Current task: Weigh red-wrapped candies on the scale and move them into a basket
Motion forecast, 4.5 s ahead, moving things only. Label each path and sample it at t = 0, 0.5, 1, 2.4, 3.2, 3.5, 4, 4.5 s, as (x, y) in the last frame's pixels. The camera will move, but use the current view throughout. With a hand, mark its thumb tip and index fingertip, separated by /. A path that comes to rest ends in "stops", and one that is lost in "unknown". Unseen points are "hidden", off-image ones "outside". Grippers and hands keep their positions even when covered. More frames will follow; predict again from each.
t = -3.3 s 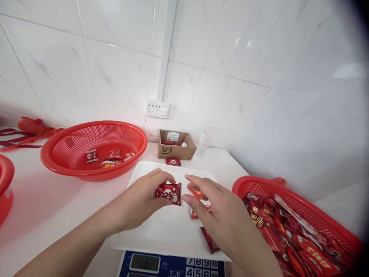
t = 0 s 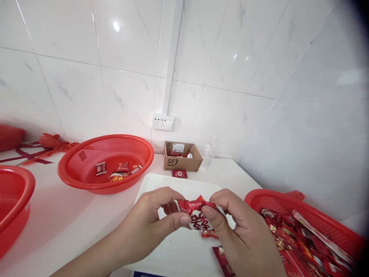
red candy packet with white round emblem: (196, 215) (194, 219) (191, 216) (159, 211) stops
red and white patterned candy: (209, 233) (209, 233) (209, 233) (209, 233) (175, 204) (178, 207) stops
small dark red candy packet: (224, 261) (224, 261) (224, 261) (216, 255) (198, 240) (192, 235) stops
left hand: (193, 216)/(190, 217) (180, 199)/(178, 222) (178, 192)/(174, 214) (129, 182)/(140, 159) unknown
right hand: (204, 204)/(210, 223) (210, 203)/(212, 228) (205, 206)/(209, 229) (216, 243)/(210, 240) (161, 216)/(170, 188) (193, 197)/(195, 175) unknown

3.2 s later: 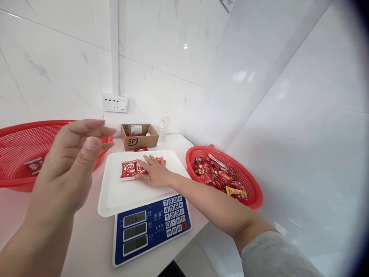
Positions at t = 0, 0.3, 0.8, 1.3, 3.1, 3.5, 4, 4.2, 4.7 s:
small orange-red candy packet: hidden hidden hidden hidden hidden (192, 148) (138, 160) stops
right hand: (132, 177)/(135, 159) (154, 158)/(153, 144) unknown

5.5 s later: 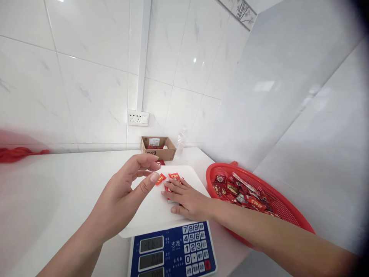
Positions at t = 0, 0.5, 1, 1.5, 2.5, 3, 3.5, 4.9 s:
red candy packet with white round emblem: (155, 189) (158, 189) (165, 193) (167, 196) stops
small dark red candy packet: hidden (184, 208) (181, 200) (181, 189) stops
dark red packet with pale lettering: hidden hidden hidden hidden hidden hidden (224, 194) (180, 178)
left hand: (156, 172)/(157, 162) (155, 173)/(156, 162) (156, 174)/(157, 162) (157, 175)/(157, 164) (162, 175)/(158, 164) (162, 177)/(159, 166) (163, 177)/(157, 167) (173, 176)/(172, 192)
right hand: (169, 211)/(161, 192) (154, 193)/(148, 184) (176, 208)/(165, 185) (165, 177)/(164, 164) (228, 214)/(218, 197) (226, 201)/(224, 195) (221, 193)/(221, 190) (172, 181)/(173, 193)

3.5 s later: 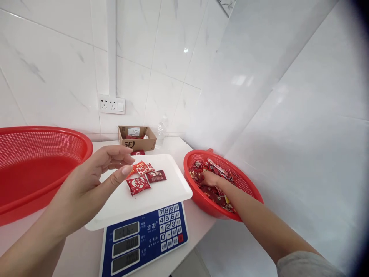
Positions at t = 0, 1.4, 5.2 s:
dark red packet with pale lettering: (200, 178) (152, 165) (162, 159)
left hand: (129, 165)/(126, 156) (142, 163)/(142, 179) (171, 203)/(168, 179)
right hand: (197, 177)/(197, 175) (141, 168)/(143, 180) unknown

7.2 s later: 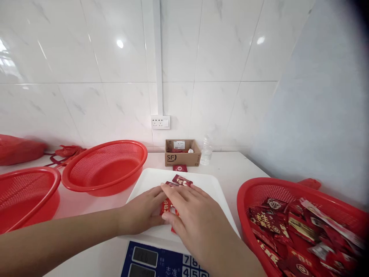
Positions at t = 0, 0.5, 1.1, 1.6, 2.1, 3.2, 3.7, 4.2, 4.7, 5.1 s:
red and white patterned candy: hidden hidden (168, 200) (170, 203) (148, 173) (119, 176) (119, 176) (119, 176) hidden hidden
small dark red candy packet: (170, 185) (170, 185) (170, 185) (170, 185) (170, 185) (156, 187) (122, 158) (109, 166) stops
small orange-red candy packet: hidden (164, 196) (135, 164) (89, 185) stops
dark red packet with pale lettering: (183, 182) (183, 182) (183, 182) (183, 182) (183, 182) (183, 182) (183, 182) (183, 184) (144, 156) (111, 177)
right hand: (166, 211)/(160, 184) (170, 202)/(166, 184) (179, 187)/(181, 199) (180, 186)/(176, 191) (179, 185)/(175, 187) (183, 179)/(181, 161) (167, 214)/(164, 213) (142, 273)/(143, 246) (142, 270)/(140, 241) outside/(138, 243)

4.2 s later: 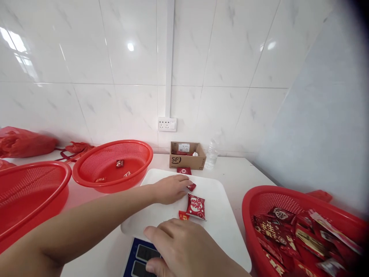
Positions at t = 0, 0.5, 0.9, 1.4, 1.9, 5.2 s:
red candy packet with white round emblem: (196, 206) (196, 206) (196, 206) (203, 209) (177, 181) (112, 177)
dark red packet with pale lettering: (191, 186) (152, 156) (122, 173) stops
left hand: (185, 193)/(193, 185) (149, 159)/(154, 157) (172, 191)/(174, 172) (210, 225)/(205, 209) (180, 182)/(181, 178) (163, 183)/(167, 171)
right hand: (149, 269)/(150, 243) (149, 266)/(147, 238) (149, 273)/(145, 240) (152, 272)/(145, 239) (152, 274)/(140, 230) unknown

